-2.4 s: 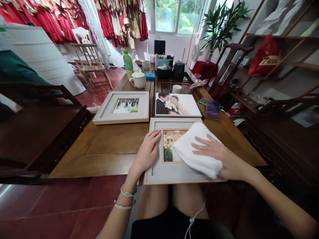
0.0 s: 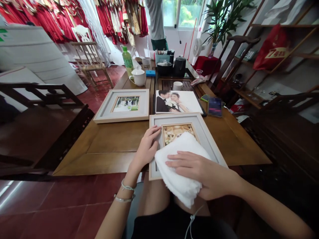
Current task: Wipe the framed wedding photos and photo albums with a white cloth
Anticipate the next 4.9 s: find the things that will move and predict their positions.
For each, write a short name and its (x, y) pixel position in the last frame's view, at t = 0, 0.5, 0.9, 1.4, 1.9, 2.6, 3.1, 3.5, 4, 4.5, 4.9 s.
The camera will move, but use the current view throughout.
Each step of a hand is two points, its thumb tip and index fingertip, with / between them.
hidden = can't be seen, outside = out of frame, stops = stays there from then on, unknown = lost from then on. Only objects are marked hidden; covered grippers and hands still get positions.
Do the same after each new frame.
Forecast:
white cloth: (182, 166) (208, 154) (174, 183) (207, 141) (187, 154) (182, 141) (193, 126) (171, 118) (228, 137) (246, 155) (246, 155)
framed wedding photo with golden arch: (181, 141) (180, 141) (182, 140) (180, 141) (181, 141) (181, 141) (181, 141) (181, 140) (181, 140) (176, 145) (166, 142)
left hand: (156, 140)/(165, 130) (156, 140)/(165, 131) (156, 139)/(165, 131) (156, 140)/(165, 131) (156, 140)/(166, 132) (157, 138)/(164, 131) (159, 139)/(165, 131) (157, 139)/(165, 131) (156, 138)/(147, 124) (148, 143)/(135, 131) (127, 144)/(114, 130)
right hand: (199, 188)/(169, 179) (226, 171)/(199, 156) (190, 207)/(170, 197) (216, 159)/(197, 144) (201, 172)/(174, 158) (181, 158)/(167, 144) (187, 136)/(178, 130) (178, 128)/(163, 125) (240, 152)/(221, 139) (224, 164)/(221, 147) (206, 163)/(203, 143)

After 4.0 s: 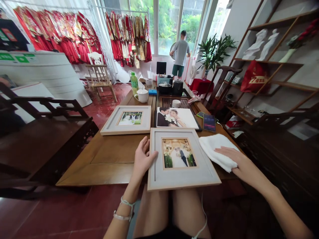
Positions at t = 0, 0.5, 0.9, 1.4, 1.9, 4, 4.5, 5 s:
white cloth: (219, 150) (231, 163) stops
framed wedding photo with golden arch: (178, 153) (174, 156) (166, 154) (162, 150) (158, 139) hidden hidden hidden
framed wedding photo with green lawn: (130, 118) (130, 118) (130, 118) (130, 118) (129, 119) hidden hidden (140, 141)
left hand: (156, 150)/(148, 136) (149, 155)/(138, 143) (131, 154)/(120, 142) (112, 124)/(110, 123) (108, 125)/(105, 128) unknown
right hand: (231, 165)/(214, 152) (217, 174)/(213, 159) (201, 173)/(198, 155) (192, 167)/(189, 155) (184, 152)/(183, 142) unknown

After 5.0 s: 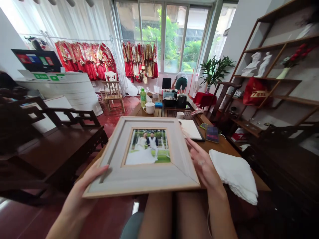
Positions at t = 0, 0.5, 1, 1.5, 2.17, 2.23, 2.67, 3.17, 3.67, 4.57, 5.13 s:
white cloth: (233, 173) (233, 173) (233, 173) (233, 173) (233, 168) (234, 168) (250, 168) (237, 161) (201, 152) (197, 170) (200, 183)
framed wedding photo with green lawn: (149, 147) (180, 165) (178, 170) (177, 167) (176, 168) (176, 168) (184, 166) stops
right hand: (190, 147)/(185, 138) (211, 171)/(215, 154) (205, 177)/(210, 158) (203, 174)/(200, 160) (228, 179)/(225, 161) (229, 179)/(224, 162) (250, 172)/(261, 165) (246, 161)/(240, 150) (206, 168)/(193, 155) (208, 186)/(190, 174) (221, 200)/(195, 183)

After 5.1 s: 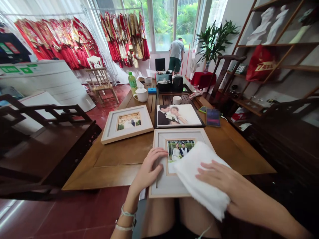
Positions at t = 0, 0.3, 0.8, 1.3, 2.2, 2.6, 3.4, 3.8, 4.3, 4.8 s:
white cloth: (202, 177) (201, 153) (194, 191) (196, 154) (200, 145) (183, 188) (186, 175) (183, 151) (187, 137) (182, 134)
left hand: (161, 164)/(170, 156) (161, 164)/(169, 152) (162, 160)/(167, 148) (162, 158)/(168, 146) (162, 157)/(168, 146) (162, 155)/(168, 146) (161, 153)/(168, 146) (161, 154)/(167, 146) (161, 160)/(169, 149) (161, 161)/(169, 148)
right hand: (226, 192)/(196, 177) (213, 170)/(192, 154) (227, 213)/(187, 201) (200, 169)/(184, 159) (204, 162)/(189, 148) (199, 218)/(175, 195) (197, 201)/(168, 180) (190, 168)/(171, 158) (187, 145)/(173, 134) (185, 145)/(168, 136)

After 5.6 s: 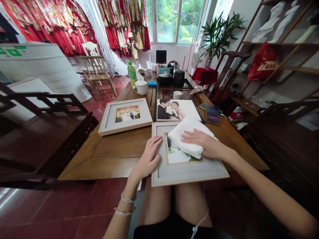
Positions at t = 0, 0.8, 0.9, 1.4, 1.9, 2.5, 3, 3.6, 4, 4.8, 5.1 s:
white cloth: (191, 137) (194, 145) (197, 132) (199, 156) (198, 126) (207, 155) (193, 122) (198, 172) (198, 134) (186, 168) (201, 136)
right hand: (198, 148)/(180, 141) (206, 160)/(185, 151) (203, 145)/(187, 135) (219, 173)/(191, 162) (202, 138)/(188, 129) (216, 172)/(198, 161) (196, 132)/(189, 120) (211, 192)/(191, 176) (207, 148)/(192, 138) (204, 187)/(180, 174) (205, 151)/(192, 138)

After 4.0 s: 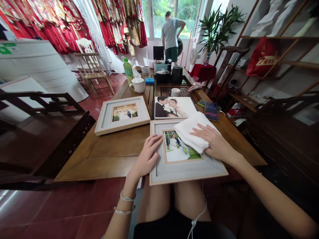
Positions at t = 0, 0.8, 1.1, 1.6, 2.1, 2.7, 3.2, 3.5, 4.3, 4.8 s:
white cloth: (196, 131) (185, 166) (200, 133) (191, 136) (191, 135) (186, 155) (185, 131) (165, 125) (180, 172) (176, 156)
right hand: (206, 145)/(190, 135) (203, 185)/(179, 172) (204, 148)/(190, 135) (195, 152)/(177, 138) (203, 153)/(181, 143) (200, 173)/(177, 161) (188, 142)/(178, 130) (170, 132)/(154, 126) (198, 190)/(163, 184) (187, 170)/(170, 166)

